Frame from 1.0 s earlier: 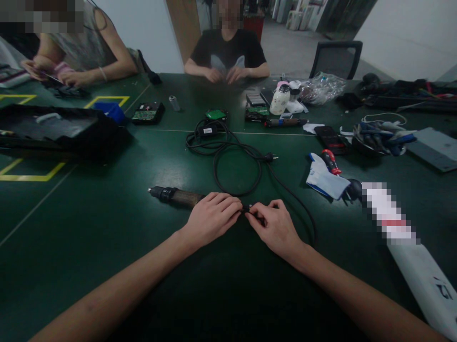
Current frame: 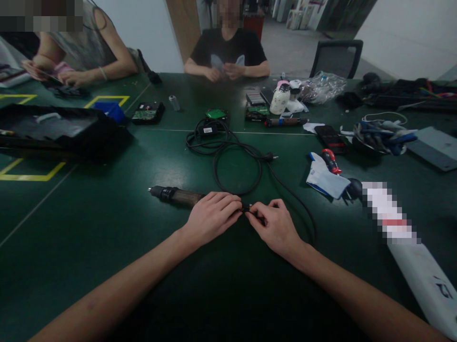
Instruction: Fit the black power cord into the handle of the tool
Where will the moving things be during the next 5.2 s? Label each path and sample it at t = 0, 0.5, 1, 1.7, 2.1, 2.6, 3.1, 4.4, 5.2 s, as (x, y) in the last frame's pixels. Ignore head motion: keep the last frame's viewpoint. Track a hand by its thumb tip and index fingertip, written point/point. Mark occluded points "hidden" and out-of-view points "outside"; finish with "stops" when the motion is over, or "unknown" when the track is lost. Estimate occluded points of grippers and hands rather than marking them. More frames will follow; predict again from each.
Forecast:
brown and black electric screwdriver: (191, 199) (191, 199) (190, 199) (177, 196) (128, 191) (76, 202) (77, 206) (186, 211) (185, 204)
left hand: (239, 214)/(242, 207) (238, 214)/(243, 208) (240, 215)/(242, 206) (229, 199)/(230, 192) (183, 170)/(181, 165) (132, 162)/(123, 160) (154, 168)/(135, 170) (242, 234)/(246, 224) (237, 219)/(242, 209)
right hand: (248, 213)/(250, 216) (249, 214)/(250, 216) (248, 214)/(250, 216) (258, 211)/(254, 212) (259, 213)/(255, 212) (259, 213)/(254, 212) (258, 212)/(252, 213) (239, 251)/(245, 250) (255, 226)/(255, 226)

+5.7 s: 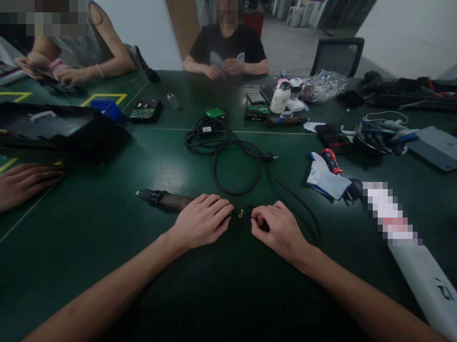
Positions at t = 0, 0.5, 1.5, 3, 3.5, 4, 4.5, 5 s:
left hand: (230, 219)/(234, 207) (231, 218)/(234, 208) (231, 217)/(235, 210) (234, 218)/(238, 210) (236, 218)/(238, 210) (236, 217)/(237, 209) (239, 217)/(237, 208) (235, 219)/(241, 210)
right hand: (254, 220)/(253, 218) (248, 225)/(245, 223) (245, 222)/(243, 221) (249, 219)/(252, 223) (249, 218)/(251, 221) stops

